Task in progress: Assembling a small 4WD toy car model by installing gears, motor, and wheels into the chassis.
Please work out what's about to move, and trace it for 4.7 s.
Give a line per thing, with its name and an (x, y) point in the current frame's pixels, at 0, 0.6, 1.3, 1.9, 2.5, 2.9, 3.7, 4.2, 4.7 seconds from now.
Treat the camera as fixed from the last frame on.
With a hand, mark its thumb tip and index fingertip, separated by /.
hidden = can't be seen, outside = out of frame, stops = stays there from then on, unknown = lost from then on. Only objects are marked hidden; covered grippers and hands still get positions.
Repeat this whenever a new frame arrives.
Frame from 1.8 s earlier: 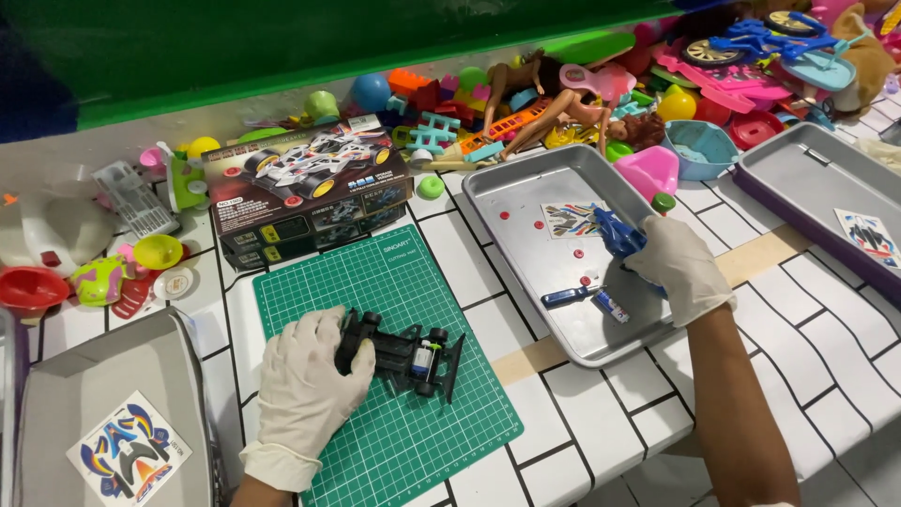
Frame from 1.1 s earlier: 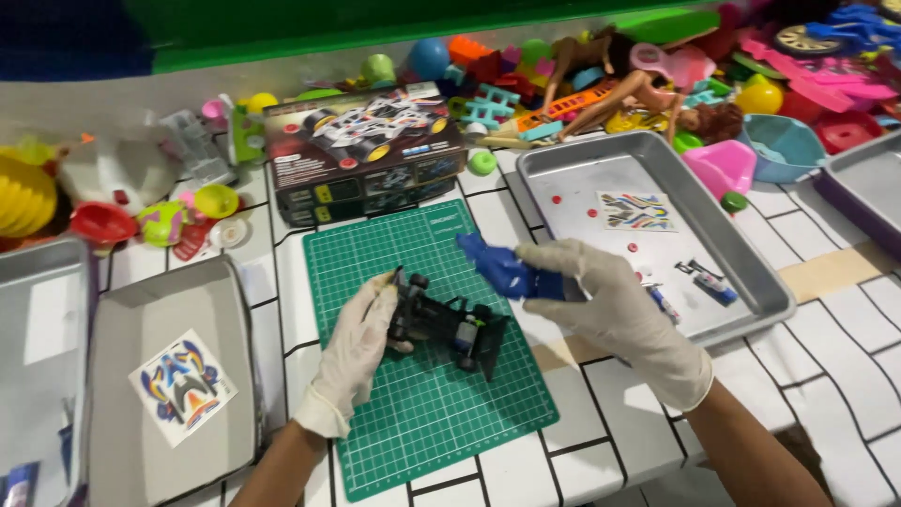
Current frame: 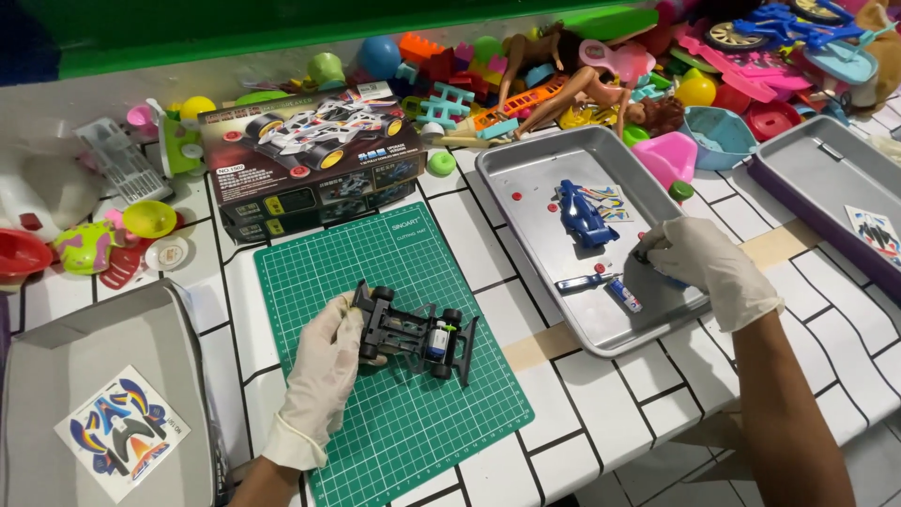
black toy car chassis: (411, 335) (412, 335) (390, 329) (398, 320) (403, 321) (399, 325) (406, 320) (406, 317) (398, 330)
blue car body shell: (583, 215) (583, 215) (583, 215) (583, 215) (583, 215) (583, 215) (583, 215) (582, 212) (404, 304)
left hand: (355, 310)/(379, 298) (358, 308)/(379, 298) (352, 308)/(373, 295) (347, 307)/(370, 294) (360, 311)/(376, 293) (361, 313)/(378, 293) (350, 308)/(368, 289) stops
right hand: (666, 257)/(642, 252) (631, 253)/(630, 241) (411, 332)/(400, 313) (412, 334)/(391, 287) (410, 338)/(397, 276) (404, 353)/(386, 285) (416, 322)/(406, 270) (585, 244)/(600, 217) (447, 323)/(417, 278)

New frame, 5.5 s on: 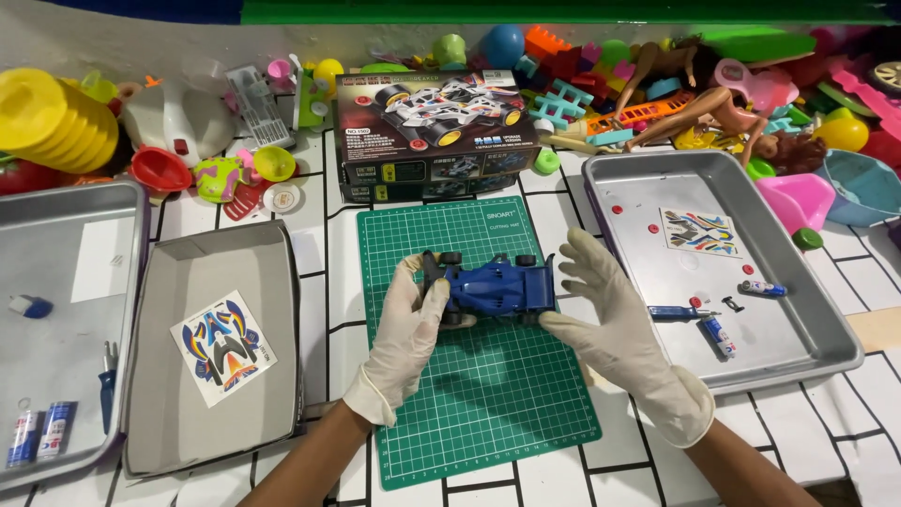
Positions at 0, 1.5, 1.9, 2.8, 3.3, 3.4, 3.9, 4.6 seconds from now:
black toy car chassis: (486, 299) (496, 330) stops
blue car body shell: (496, 289) (500, 360) stops
left hand: (444, 276)/(445, 257) (508, 370)/(484, 305) (504, 373)/(448, 315) (510, 377)/(497, 315) (511, 375)/(495, 312) (511, 375)/(495, 312) (506, 372)/(497, 310) (504, 374)/(489, 306)
right hand: (535, 318)/(573, 232) (519, 353)/(519, 338) (521, 357)/(520, 339) (524, 360)/(519, 348) stops

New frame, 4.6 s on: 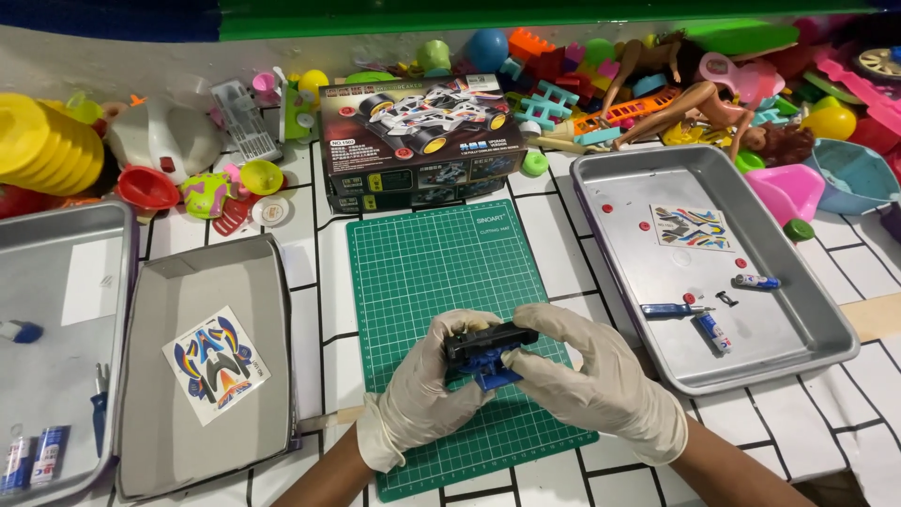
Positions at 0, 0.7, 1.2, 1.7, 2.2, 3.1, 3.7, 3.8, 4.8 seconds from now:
black toy car chassis: (489, 342) (487, 342) (474, 321) (477, 324) (476, 320) (473, 316) (468, 322) (470, 324) (469, 316)
blue car body shell: (491, 369) (490, 369) (484, 346) (487, 350) (491, 343) (485, 346) (483, 351) (487, 352) (475, 341)
left hand: (495, 381)/(476, 312) (491, 377)/(490, 323) (479, 359)/(469, 308) (478, 356)/(425, 320) (481, 344)/(462, 310) (477, 346)/(456, 302) (486, 348)/(454, 311) (487, 351)/(416, 329) (491, 366)/(472, 313)
right hand: (517, 361)/(513, 353) (514, 362)/(509, 354) (583, 318)/(595, 282) (733, 307)/(715, 294) (622, 310)/(633, 271) (493, 326)/(497, 323) (502, 342)/(518, 301) (519, 333)/(535, 286) (607, 238)/(600, 214)

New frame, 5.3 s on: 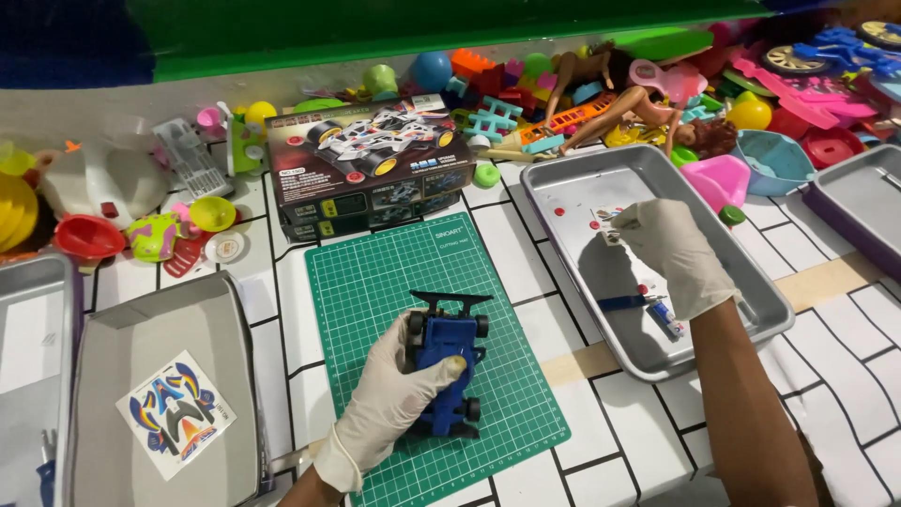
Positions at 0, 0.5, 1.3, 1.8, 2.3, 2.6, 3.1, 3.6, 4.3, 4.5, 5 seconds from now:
black toy car chassis: (445, 366) (445, 377) (433, 379) (441, 378) (442, 374) (442, 374) (443, 375) (445, 377) (435, 346) (436, 346) (429, 336)
blue car body shell: (445, 369) (445, 374) (433, 370) (442, 372) (443, 370) (443, 370) (445, 371) (446, 374) (437, 344) (437, 342) (431, 332)
red guide roller: (594, 224) hidden hidden (508, 321) (500, 321) (501, 317) (502, 321) (506, 322) (465, 272) (456, 270) (442, 264)
red guide roller: (643, 289) (643, 289) (643, 289) (643, 289) (643, 289) (643, 289) (643, 289) (643, 289) (578, 324) (557, 336) (498, 368)
left hand: (464, 358)/(448, 323) (458, 348)/(457, 324) (438, 342)/(457, 322) (457, 348)/(459, 329) (457, 342)/(461, 324) (456, 343)/(463, 322) (457, 344)/(462, 324) (459, 345)/(463, 329) (438, 319)/(429, 306) (435, 322)/(428, 297) (437, 316)/(419, 295)
right hand: (622, 236)/(611, 231) (600, 227)/(588, 229) (571, 238)/(559, 229) (511, 329)/(495, 309) (504, 325)/(490, 303) (505, 323)/(493, 300) (507, 326)/(492, 307) (502, 336)/(510, 315) (653, 289)/(636, 287) (639, 261)/(640, 261) (499, 376)/(487, 356)

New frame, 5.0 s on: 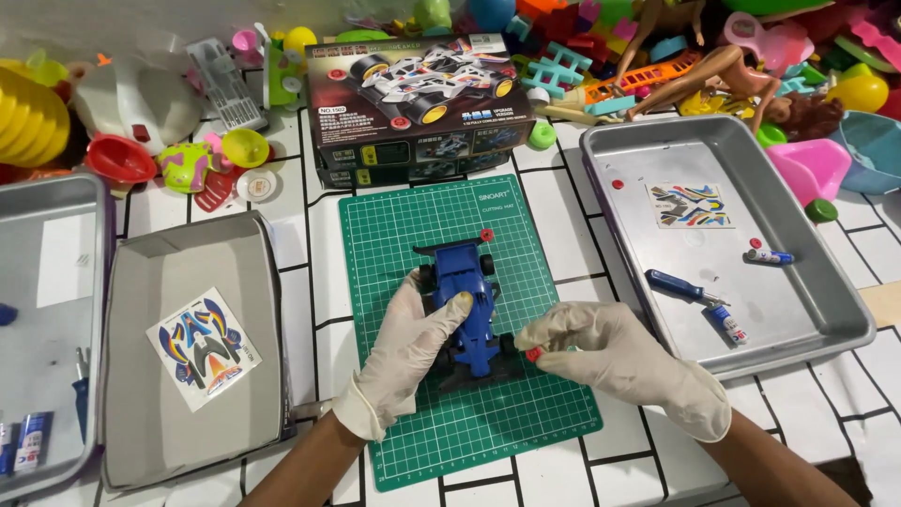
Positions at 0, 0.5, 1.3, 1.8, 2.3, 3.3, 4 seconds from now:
black toy car chassis: (463, 311) (462, 313) (461, 312) (479, 344) (488, 404) (484, 423) (486, 410)
blue car body shell: (466, 307) (464, 307) (463, 307) (480, 340) (491, 399) (487, 422) (491, 408)
red guide roller: (486, 235) (481, 235) (480, 233) (537, 274) (578, 377) (578, 418) (579, 405)
red guide roller: (534, 353) (525, 369) (519, 370) (504, 432) (461, 500) hidden hidden
red guide roller: (617, 184) (617, 184) (617, 184) (617, 184) (595, 226) (534, 342) (528, 333)
left hand: (477, 293)/(455, 265) (463, 293)/(453, 271) (461, 292)/(449, 269) (482, 320)/(491, 295) (496, 386)/(526, 353) (499, 407)/(533, 352) (489, 382)/(547, 350)
right hand: (534, 363)/(523, 339) (527, 378)/(520, 369) (510, 382)/(524, 373) (677, 211)/(668, 208) (618, 183)/(621, 188) (539, 345)/(523, 333) (544, 345)/(542, 331)

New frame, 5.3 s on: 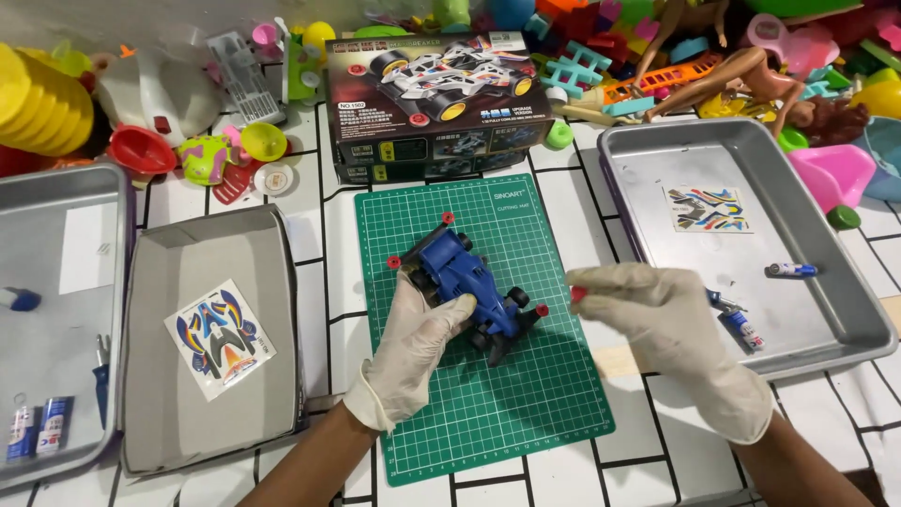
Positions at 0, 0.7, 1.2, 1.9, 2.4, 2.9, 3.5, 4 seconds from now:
black toy car chassis: (465, 290) (460, 293) (461, 294) (507, 373) (510, 382) (518, 380) (514, 383) (511, 384)
blue car body shell: (469, 283) (467, 286) (465, 287) (509, 367) (513, 378) (521, 377) (517, 380) (514, 381)
red guide roller: (448, 218) (439, 221) (441, 220) (557, 294) (570, 311) (573, 313) (569, 315) (567, 318)
red guide roller: (542, 310) (535, 309) (536, 307) (548, 457) (542, 472) (546, 469) (543, 471) (539, 474)
red guide roller: (394, 262) (389, 268) (389, 266) (478, 283) (490, 289) stops
red guide roller: (577, 293) (492, 366) (489, 365) (467, 447) (458, 448) (464, 441) (460, 445) (456, 446)
left hand: (472, 297)/(447, 249) (471, 302)/(439, 258) (469, 301)/(432, 254) (517, 359)/(514, 307) (523, 367)/(529, 321) (528, 361)/(539, 321) (526, 366)/(537, 319) (529, 371)/(536, 321)
right hand: (580, 307)/(573, 283) (495, 377)/(493, 363) (496, 389)/(529, 372) (696, 200)/(698, 198) (636, 243)/(628, 235) (578, 318)/(572, 315) stops

